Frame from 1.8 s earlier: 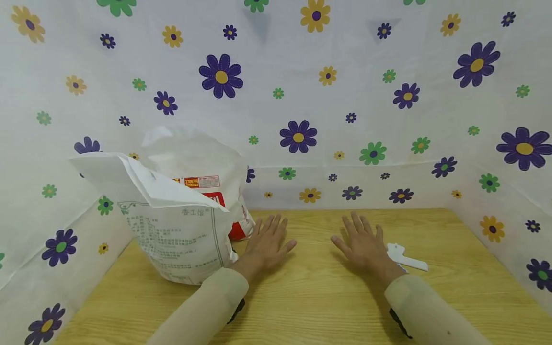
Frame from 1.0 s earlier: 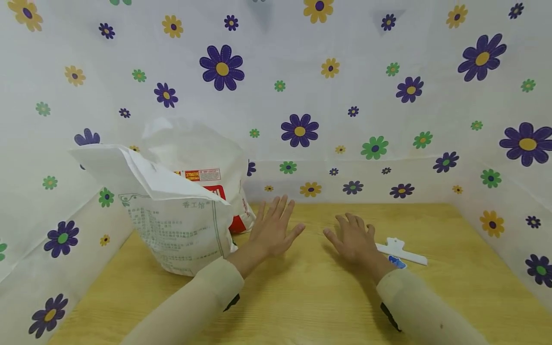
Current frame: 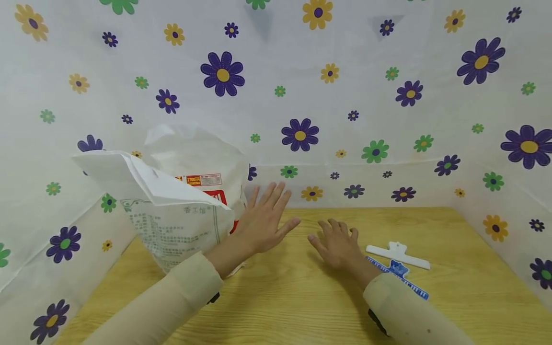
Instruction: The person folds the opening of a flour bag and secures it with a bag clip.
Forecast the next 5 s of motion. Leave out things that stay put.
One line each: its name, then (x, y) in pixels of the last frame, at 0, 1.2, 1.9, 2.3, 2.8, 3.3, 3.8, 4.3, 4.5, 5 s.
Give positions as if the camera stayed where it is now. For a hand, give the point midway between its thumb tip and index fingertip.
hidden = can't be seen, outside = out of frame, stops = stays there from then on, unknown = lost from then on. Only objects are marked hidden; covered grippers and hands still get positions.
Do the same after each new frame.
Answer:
left hand: (285, 203) (278, 193) (247, 194) (231, 191) (207, 194) (187, 194) (179, 153) (150, 154) (149, 154) (154, 152)
right hand: (304, 225) (284, 235) (268, 241) (259, 244) (251, 248) (242, 249) (239, 254) stops

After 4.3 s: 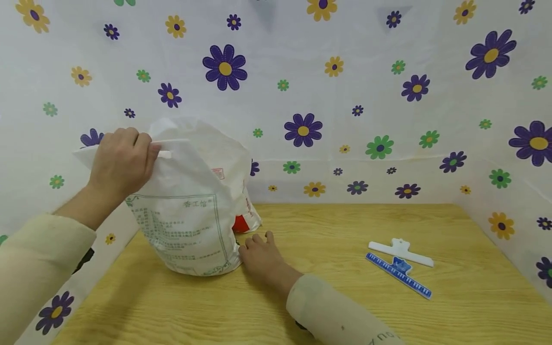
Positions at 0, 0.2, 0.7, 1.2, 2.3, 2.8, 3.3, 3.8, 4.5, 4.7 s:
white flour bag with green print: (183, 211) (182, 211) (183, 212) (194, 213) (210, 214) (218, 213) (225, 212) (228, 212) (239, 212) (244, 211)
left hand: (152, 149) (150, 148) (155, 147) (157, 147) (169, 148) (176, 152) (187, 148) (191, 152) (203, 150) (206, 148)
right hand: (241, 250) (240, 250) (241, 251) (250, 251) (263, 252) (268, 251) (273, 250) (276, 251) (284, 249) (287, 250)

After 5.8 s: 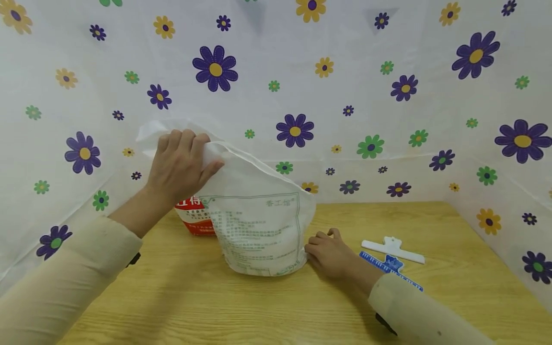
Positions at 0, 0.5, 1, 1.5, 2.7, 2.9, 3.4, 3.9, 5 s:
white flour bag with green print: (257, 211) (267, 211) (277, 210) (289, 210) (301, 209) stops
left hand: (209, 151) (211, 149) (209, 148) (208, 150) (255, 145) (267, 141) (302, 148) (300, 159) (286, 163)
right hand: (297, 250) (305, 250) (314, 250) (323, 250) (346, 195) (344, 177) (324, 166) (317, 174) (322, 190)

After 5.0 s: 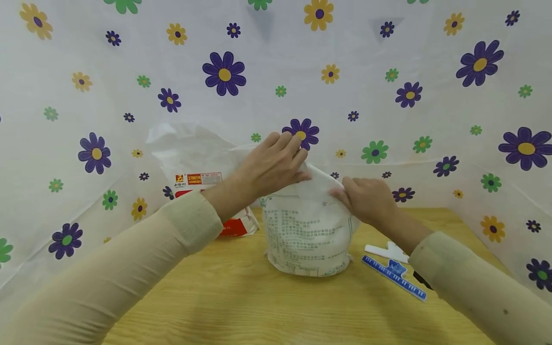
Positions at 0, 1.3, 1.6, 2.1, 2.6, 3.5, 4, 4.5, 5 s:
blue bag clip: (395, 275) (395, 275) (395, 275) (381, 269) (377, 272) (385, 233) (390, 217) (392, 210) (380, 211)
right hand: (327, 192) (372, 226) (374, 236) (371, 252) (364, 255) (382, 222) (385, 204) (386, 195) (374, 193)

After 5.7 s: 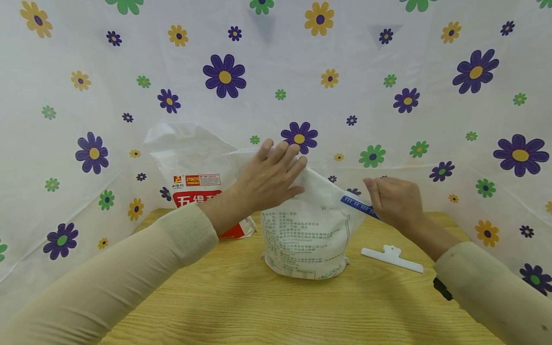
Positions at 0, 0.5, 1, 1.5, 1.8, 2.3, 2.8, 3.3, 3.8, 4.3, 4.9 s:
blue bag clip: (367, 209) (358, 205) (344, 199) (330, 192) (324, 188) (325, 184) stops
left hand: (293, 173) (293, 174) (292, 174) (292, 175) (294, 176) (292, 172) (285, 169) (265, 161) (242, 168) (247, 193) (251, 212)
right hand: (360, 192) (351, 187) (339, 181) (326, 173) (320, 168) (321, 169) (319, 169) (326, 175) (339, 188) (336, 204) (333, 220)

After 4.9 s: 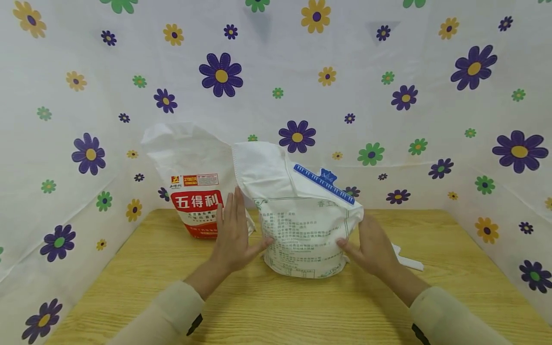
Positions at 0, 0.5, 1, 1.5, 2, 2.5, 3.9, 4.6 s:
white flour bag with green print: (303, 213) (303, 213) (302, 213) (303, 212) (303, 209) (303, 205) (304, 192) (304, 187)
blue bag clip: (324, 182) (324, 182) (324, 182) (324, 181) (324, 178) (325, 175) (325, 165) (324, 161)
left hand: (249, 212) (254, 222) (268, 235) (271, 238) (273, 235) (270, 234) (273, 226) (272, 224)
right hand: (332, 219) (324, 229) (315, 243) (314, 245) (315, 240) (319, 238) (322, 226) (323, 223)

